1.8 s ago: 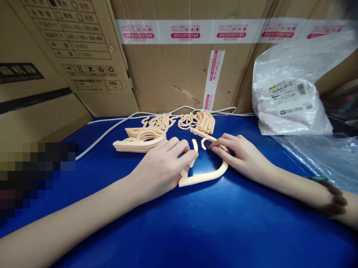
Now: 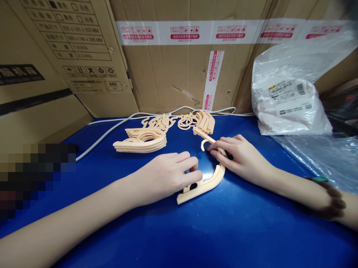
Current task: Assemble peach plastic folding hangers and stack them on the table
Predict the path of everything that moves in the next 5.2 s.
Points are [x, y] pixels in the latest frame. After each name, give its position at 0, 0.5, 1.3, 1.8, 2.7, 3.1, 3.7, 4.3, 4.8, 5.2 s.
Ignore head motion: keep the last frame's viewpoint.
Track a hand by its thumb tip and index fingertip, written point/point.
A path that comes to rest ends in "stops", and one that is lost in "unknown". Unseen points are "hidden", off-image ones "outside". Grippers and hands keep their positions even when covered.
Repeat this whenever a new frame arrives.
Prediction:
peach plastic folding hanger: [209, 164] [209, 164] [207, 159] [205, 161] [203, 169] [187, 177] [187, 167] [183, 167] [180, 168] [181, 167]
left hand: [192, 174]/[192, 180] [197, 177]/[193, 171] [189, 180]/[193, 176] [186, 163]/[186, 162] [195, 166]/[183, 167] [187, 166]/[183, 164] [182, 160]/[181, 160] [180, 157]/[178, 157] [133, 102]/[142, 108] [131, 112]/[145, 117]
right hand: [213, 153]/[208, 152] [212, 155]/[208, 154] [212, 157]/[210, 158] [208, 166]/[217, 170] [214, 191]/[207, 176] [210, 181]/[196, 175] [208, 170]/[206, 168] [209, 185]/[211, 181] stops

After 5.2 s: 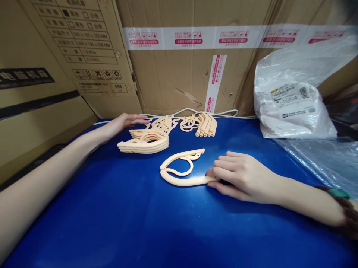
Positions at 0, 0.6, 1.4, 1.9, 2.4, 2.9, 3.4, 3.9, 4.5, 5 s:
peach plastic folding hanger: [183, 168] [183, 169] [183, 169] [183, 169] [182, 168] [182, 162] [181, 164] [187, 164] [187, 163] [186, 158]
small curved peach hanger clip: [148, 124] [132, 127] [131, 126] [129, 123] [124, 81] [211, 164] [215, 175] [226, 157] [216, 153] [217, 153]
left hand: [135, 113]/[149, 118] [133, 123]/[131, 127] [131, 133]/[124, 136] [130, 133]/[123, 136] [135, 104]/[131, 114] [207, 189]/[195, 200] [215, 204]/[205, 203] [203, 180]/[202, 174] [194, 176]/[196, 176] [195, 169]/[196, 170]
right hand: [212, 184]/[212, 182] [211, 183]/[211, 182] [211, 182]/[211, 181] [211, 183]/[211, 181] [211, 181]/[206, 173] [215, 180]/[202, 155] [218, 178]/[205, 162] [217, 158]/[209, 150] [217, 157]/[205, 145] [216, 157]/[208, 156]

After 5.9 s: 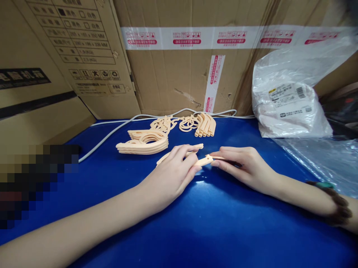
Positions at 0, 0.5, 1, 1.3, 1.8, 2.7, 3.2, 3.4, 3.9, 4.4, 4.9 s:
right hand: [215, 164]/[206, 161] [213, 165]/[208, 170] [212, 167]/[205, 166] [211, 167]/[206, 166] [211, 165]/[210, 170] [213, 166]/[207, 164] [208, 162]/[213, 172] [208, 162]/[210, 171] [212, 167]/[213, 172] [214, 168]/[212, 168] [214, 170]/[212, 168]

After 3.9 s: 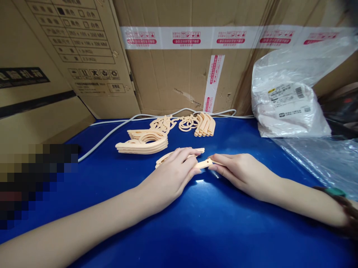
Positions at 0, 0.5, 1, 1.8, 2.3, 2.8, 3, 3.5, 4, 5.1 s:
peach plastic folding hanger: [186, 162] [186, 162] [186, 162] [187, 163] [188, 165] [190, 166] [190, 167] [190, 167] [191, 168] [195, 170]
small curved peach hanger clip: hidden hidden hidden [220, 168] [222, 170] [223, 172] [223, 174] [223, 175] [225, 177] [231, 190]
left hand: [199, 169]/[203, 167] [200, 169]/[203, 168] [199, 170]/[202, 168] [200, 170]/[205, 169] [201, 173]/[202, 174] [202, 176]/[204, 177] [203, 177]/[203, 179] [202, 178]/[203, 179] [204, 179]/[203, 180] [193, 165]/[197, 144]
right hand: [211, 166]/[213, 172] [213, 168]/[211, 167] [213, 169]/[212, 167] [214, 169]/[206, 157] [212, 172]/[209, 164] [212, 176]/[210, 170] [213, 178]/[210, 171] [213, 179]/[209, 172] [214, 179]/[213, 177] [217, 207]/[206, 187]

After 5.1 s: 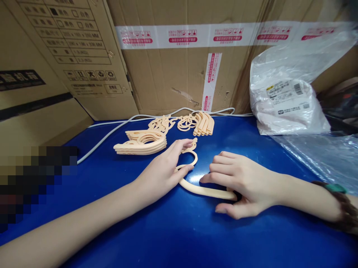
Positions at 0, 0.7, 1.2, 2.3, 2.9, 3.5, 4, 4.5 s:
peach plastic folding hanger: [193, 170] [191, 170] [191, 171] [193, 166] [198, 165] [201, 167] [207, 168] [201, 170]
small curved peach hanger clip: [230, 190] [212, 173] [204, 183] [201, 180] [209, 166] [209, 165] [203, 153] [191, 163]
left hand: [191, 165]/[195, 144] [188, 162]/[195, 146] [188, 161]/[196, 146] [186, 155]/[196, 148] [177, 159]/[195, 149] [184, 159]/[194, 149] [195, 174]/[197, 149] [203, 188]/[201, 147]
right hand: [216, 207]/[205, 187] [206, 207]/[211, 178] [210, 205]/[205, 190] [218, 189]/[204, 188] [216, 156]/[211, 158] [213, 157]/[212, 156] [206, 175]/[204, 160] [208, 169]/[206, 148]

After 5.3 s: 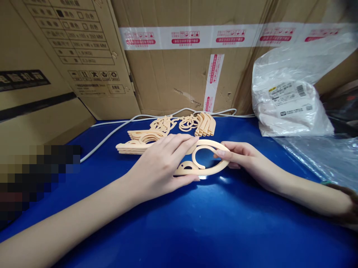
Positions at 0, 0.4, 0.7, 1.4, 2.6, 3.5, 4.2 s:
peach plastic folding hanger: [200, 159] [200, 158] [194, 142] [139, 131] [145, 134] stops
left hand: [197, 175]/[198, 142] [191, 172]/[196, 142] [185, 155]/[190, 124] [129, 138]/[136, 113] [136, 144]/[143, 124] stops
right hand: [214, 153]/[217, 161] [215, 152]/[223, 163] [222, 142]/[222, 158] [212, 170]/[204, 161] stops

